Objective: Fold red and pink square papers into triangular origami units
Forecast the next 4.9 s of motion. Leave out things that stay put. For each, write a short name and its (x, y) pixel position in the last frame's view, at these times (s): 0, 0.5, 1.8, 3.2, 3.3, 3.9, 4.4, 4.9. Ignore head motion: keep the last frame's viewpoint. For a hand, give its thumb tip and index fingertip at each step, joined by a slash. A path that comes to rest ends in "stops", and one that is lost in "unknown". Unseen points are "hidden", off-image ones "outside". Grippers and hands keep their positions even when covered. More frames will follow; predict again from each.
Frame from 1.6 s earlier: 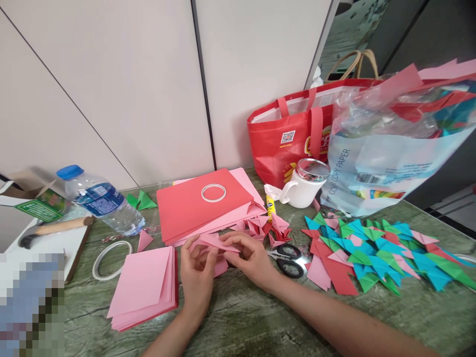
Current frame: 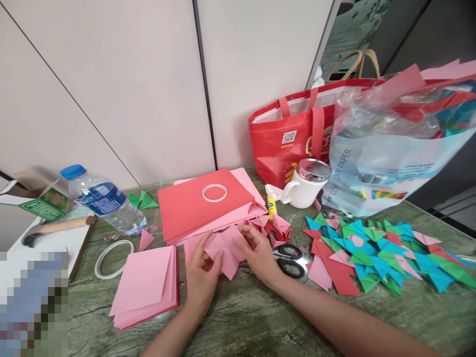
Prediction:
left hand: (222, 251)/(211, 233) (205, 244)/(201, 235) (222, 250)/(209, 229) (224, 250)/(215, 236) (224, 250)/(215, 237) (223, 250)/(215, 239) (223, 250)/(215, 240) (231, 254)/(224, 247)
right hand: (236, 237)/(235, 234) (235, 249)/(221, 250) (230, 248)/(234, 232) (229, 246)/(228, 243) (229, 246)/(228, 243) stops

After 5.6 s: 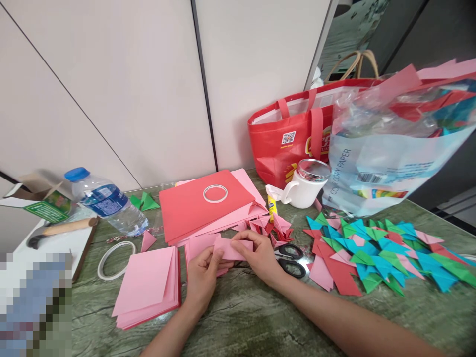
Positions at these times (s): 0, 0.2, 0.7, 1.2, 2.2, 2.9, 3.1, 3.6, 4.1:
pink origami paper: (231, 249) (231, 248) (234, 246) (232, 244) (223, 240) (222, 246) (221, 245) (219, 236) (217, 236)
left hand: (225, 250)/(227, 248) (225, 251)/(218, 233) (222, 254)/(227, 245) (219, 253)/(222, 242) (213, 246)/(210, 235) (215, 249)/(214, 234) (218, 250)/(214, 232) (220, 254)/(219, 241) (224, 257)/(229, 248)
right hand: (233, 242)/(233, 242) (232, 243)/(232, 242) (229, 250)/(235, 228) (226, 253)/(231, 233) (239, 238)/(237, 223) (242, 236)/(233, 238) (238, 240)/(234, 240) (238, 243)/(228, 239) (233, 246)/(226, 236)

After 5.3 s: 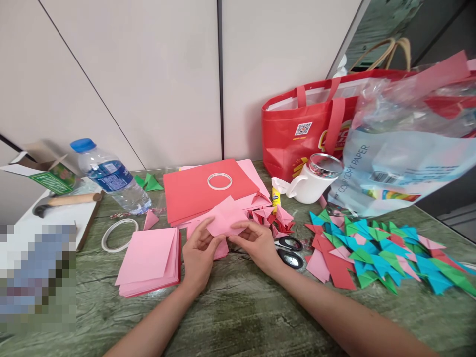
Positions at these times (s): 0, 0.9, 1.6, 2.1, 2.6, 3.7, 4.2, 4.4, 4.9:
left hand: (224, 234)/(214, 217) (224, 232)/(198, 211) (226, 234)/(205, 213) (222, 231)/(198, 212) (229, 236)/(197, 212) (217, 233)/(214, 229) (213, 231)/(214, 223) (214, 232)/(215, 223) (224, 236)/(225, 227)
right hand: (229, 239)/(232, 229) (230, 237)/(234, 232) (230, 237)/(230, 233) (234, 233)/(231, 227) (232, 234)/(232, 229) (229, 243)/(223, 242) (230, 242)/(221, 234) (227, 243)/(221, 236) (232, 233)/(235, 231)

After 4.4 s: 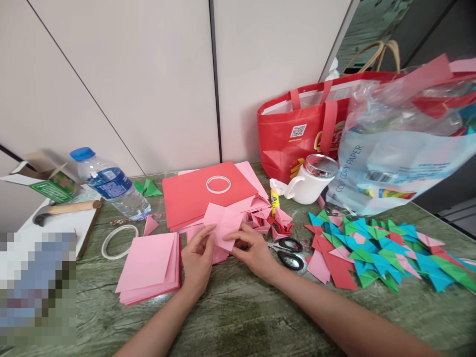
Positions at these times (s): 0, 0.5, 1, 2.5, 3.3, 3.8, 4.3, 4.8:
pink origami paper: (224, 223) (228, 221) (228, 221) (228, 221) (226, 221) (230, 225) (231, 229) (226, 233)
left hand: (214, 235)/(215, 227) (223, 239)/(225, 231) (231, 242)/(227, 229) (229, 242)/(227, 232) (227, 241)/(223, 230) (225, 241)/(227, 234) (219, 237)/(219, 226) (213, 233)/(215, 224)
right hand: (227, 247)/(221, 240) (232, 236)/(234, 234) (233, 236)/(237, 231) (230, 240)/(233, 235) (235, 232)/(240, 218) (245, 227)/(241, 222) (234, 237)/(228, 229) (237, 242)/(223, 238)

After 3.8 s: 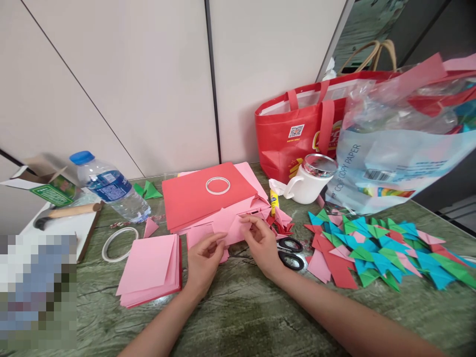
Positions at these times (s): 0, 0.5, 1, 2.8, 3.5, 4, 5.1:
pink origami paper: (230, 226) (230, 230) (226, 235) (228, 226) stops
left hand: (225, 242)/(227, 235) (219, 238)/(219, 227) (213, 235)/(214, 225) (223, 238)/(221, 227) (224, 239)/(221, 229) (226, 237)/(227, 249) (227, 236)/(225, 249)
right hand: (244, 228)/(240, 223) (234, 238)/(228, 230) (237, 243)/(223, 239) (231, 236)/(235, 236) (232, 233)/(231, 232) (229, 238)/(231, 231) (230, 237)/(234, 235)

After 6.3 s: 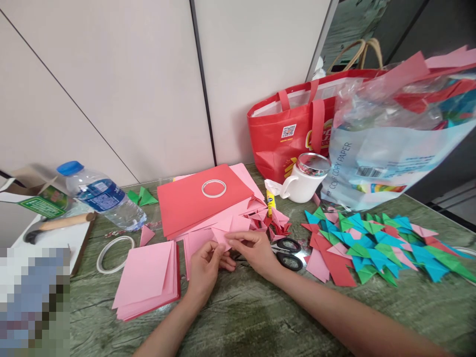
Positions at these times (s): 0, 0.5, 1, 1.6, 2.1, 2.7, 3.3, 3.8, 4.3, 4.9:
pink origami paper: (229, 231) (226, 234) (225, 234) (228, 235) (230, 233) (230, 238) (220, 242) (222, 243) (223, 237) (222, 237)
left hand: (227, 242)/(225, 252) (218, 241)/(218, 252) (216, 240)/(215, 237) (225, 245)/(221, 229) (229, 248)/(221, 230) (226, 249)/(226, 232) (212, 239)/(212, 230) unknown
right hand: (229, 241)/(224, 237) (226, 246)/(220, 244) (227, 244)/(222, 242) (227, 243)/(229, 233) (228, 241)/(238, 219) (236, 231)/(240, 214) (235, 239)/(222, 237) (224, 257)/(221, 250) (226, 245)/(231, 245) (228, 242)/(229, 241)

